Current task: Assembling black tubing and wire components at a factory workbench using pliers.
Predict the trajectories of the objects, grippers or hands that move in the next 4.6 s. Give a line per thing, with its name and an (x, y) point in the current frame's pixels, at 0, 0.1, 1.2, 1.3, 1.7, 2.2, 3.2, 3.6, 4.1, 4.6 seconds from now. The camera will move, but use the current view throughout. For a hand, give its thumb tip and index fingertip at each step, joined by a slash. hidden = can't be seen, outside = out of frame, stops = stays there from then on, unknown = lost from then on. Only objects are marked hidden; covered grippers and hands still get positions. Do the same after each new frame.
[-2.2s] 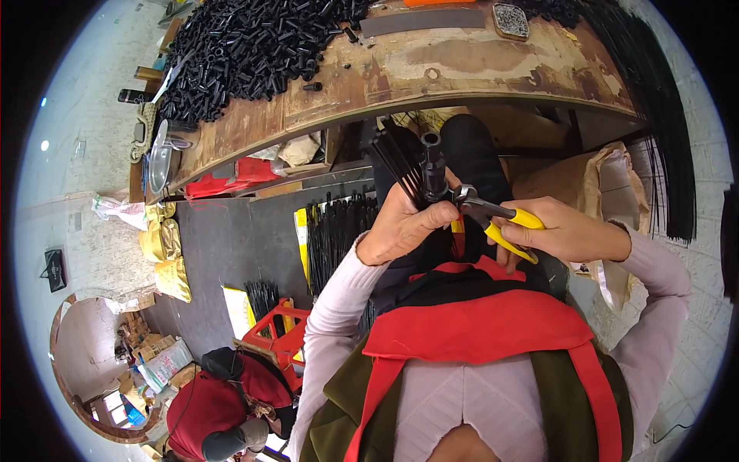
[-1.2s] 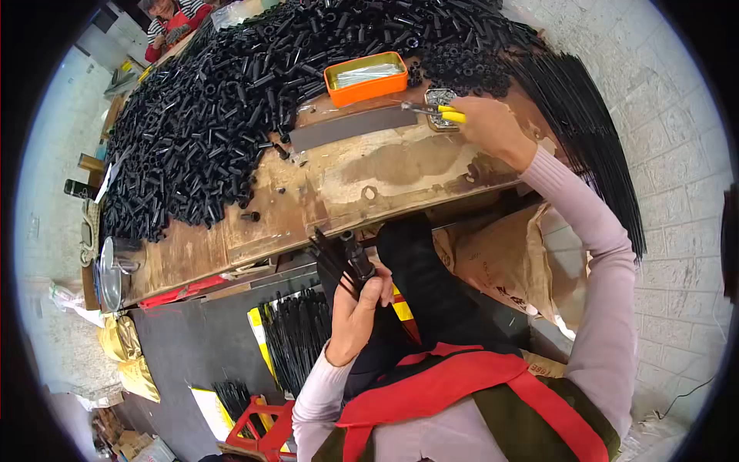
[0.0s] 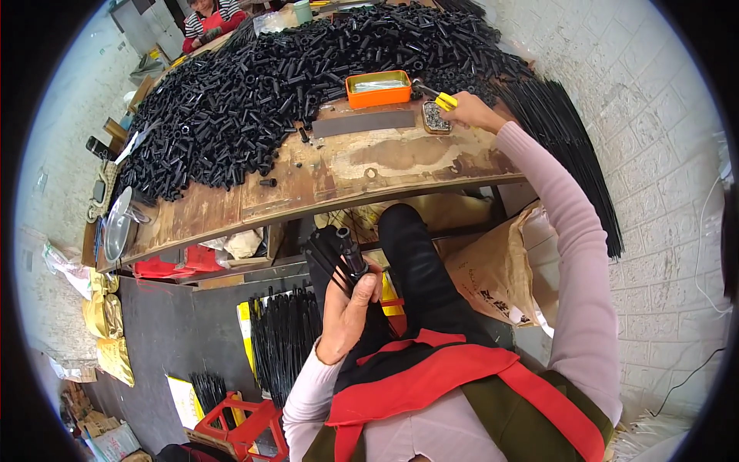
yellow-handled pliers: (436, 97) (438, 99) (414, 221) (415, 220) (413, 221) (409, 222) (422, 273) (423, 276) (430, 261) (442, 166)
bundle of black wired ribs: (343, 261) (345, 262) (358, 254) (358, 254) (357, 253) (356, 253) (343, 248) (353, 253) (357, 249) (271, 230)
left hand: (373, 276)/(377, 271) (374, 275)/(379, 273) (357, 261)/(386, 235) (359, 262)/(386, 235) (360, 261)/(387, 233) (357, 260)/(385, 233) (348, 254)/(385, 240) (350, 261)/(385, 262) (349, 251)/(390, 256) (230, 202)/(261, 190)
right hand: (442, 118)/(449, 119) (443, 117)/(450, 118) (393, 259)/(386, 256) (394, 258)/(387, 256) (393, 258)/(385, 255) (391, 258)/(386, 257) (429, 279)/(428, 278) (429, 283)/(420, 282) (444, 273)/(450, 273) (444, 183)/(452, 165)

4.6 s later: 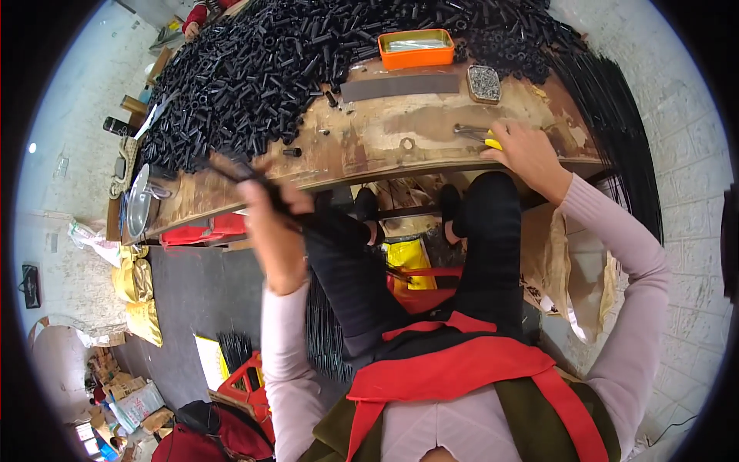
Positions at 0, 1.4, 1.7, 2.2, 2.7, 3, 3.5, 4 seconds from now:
yellow-handled pliers: (485, 139) (500, 134) stops
bundle of black wired ribs: (289, 210) (422, 261) (421, 261) (420, 250) (373, 226) (382, 237) (402, 243) (386, 237)
left hand: (240, 183)/(277, 165) (410, 246)/(421, 234) (423, 261)/(414, 241) (425, 256)/(421, 245) (377, 239)/(375, 227) (379, 242)/(380, 230) (412, 253)/(408, 246) (395, 244)/(389, 241)
right hand: (487, 156)/(496, 137) (435, 255)/(435, 245) (427, 261)/(430, 250) (437, 259)/(439, 240) (387, 199)/(378, 205) (462, 105)/(456, 118) (316, 126)/(314, 114) (318, 117)/(313, 109)

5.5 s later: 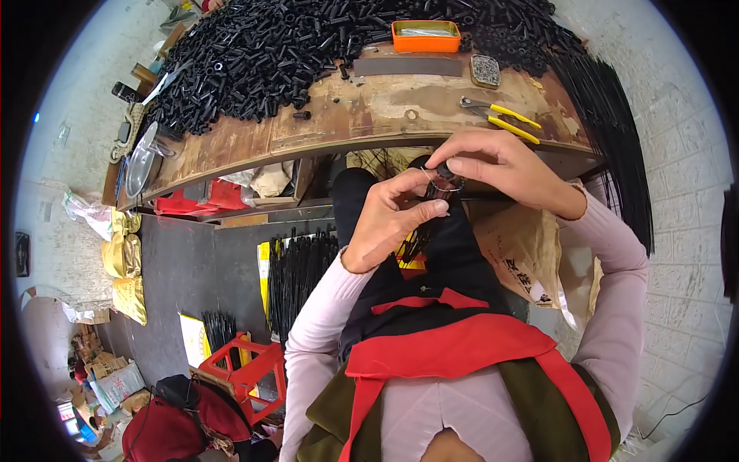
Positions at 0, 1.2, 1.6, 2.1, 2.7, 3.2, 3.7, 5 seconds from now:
bundle of black wired ribs: (430, 199) (439, 199) (438, 194) (443, 210) (463, 226) (407, 213) (395, 202) (373, 198)
black plastic tube cap: (445, 172) (458, 178) (453, 170) (464, 178) (481, 198) (392, 157) (369, 161) (345, 150)
left hand: (443, 207)/(444, 180) (454, 204)/(458, 190) (452, 194)/(451, 181) (455, 195)/(453, 188) (473, 215)/(465, 201) (417, 180)/(387, 137) (385, 178)/(369, 142) (361, 160)/(346, 135)
right hand: (453, 169)/(438, 172) (462, 176)/(466, 167) (459, 170)/(464, 160) (475, 187)/(479, 169) (493, 212)/(489, 189) (431, 190)/(418, 161) (392, 217)/(392, 210) (376, 210)/(377, 205)

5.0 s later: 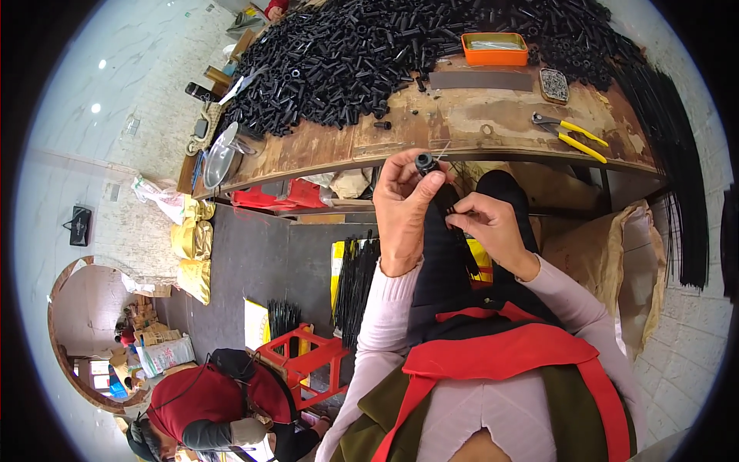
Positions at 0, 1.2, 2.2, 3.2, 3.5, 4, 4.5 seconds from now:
yellow-handled pliers: (568, 132) (574, 159) (519, 282) (526, 270) (529, 245) (526, 239) (534, 249)
bundle of black wired ribs: (450, 210) (480, 222) (463, 277) (478, 257) (477, 247) (476, 247) (482, 253)
black plastic tube cap: (426, 164) (471, 189) (461, 260) (472, 240) (473, 227) (473, 225) (482, 235)
left hand: (440, 174)/(427, 150) (505, 207)/(494, 194) (487, 282)/(493, 237) (490, 259)/(503, 235) (495, 244)/(503, 215) (498, 247)/(496, 220) (502, 256)/(493, 236)
right hand: (452, 221)/(454, 217) (562, 164)/(552, 174) (526, 331)/(514, 285) (538, 303)/(524, 267) (547, 266)/(538, 232) (541, 252)/(533, 229) (538, 273)/(551, 273)

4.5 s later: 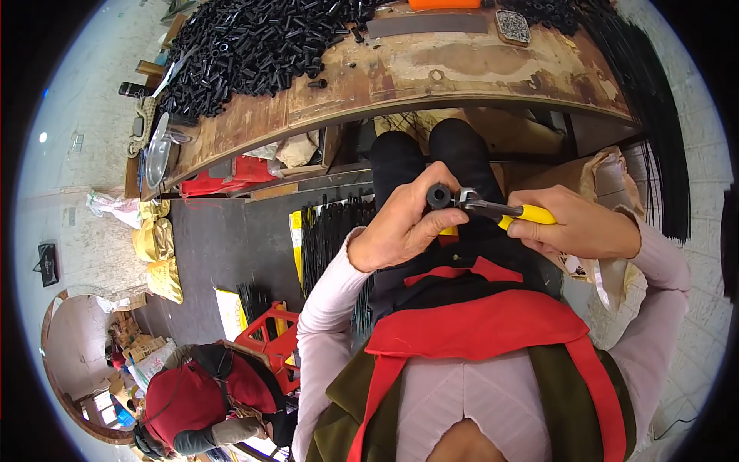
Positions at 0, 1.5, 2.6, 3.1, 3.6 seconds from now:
yellow-handled pliers: (503, 210) (517, 46) (525, 227) (478, 118) (503, 188)
bundle of black wired ribs: (441, 217) (431, 194) (452, 215) (432, 207) (437, 194)
black plastic tube cap: (439, 196) (422, 162) (457, 184) (422, 161) (438, 158)
left hand: (465, 218)/(452, 195) (425, 165)/(443, 139) (454, 194)/(481, 153) (398, 166)/(445, 132) (420, 161)/(456, 166)
right hand: (510, 234)/(525, 232) (500, 61)/(492, 67) (492, 198)/(488, 183) (473, 161)/(476, 156) (511, 201)/(485, 168)

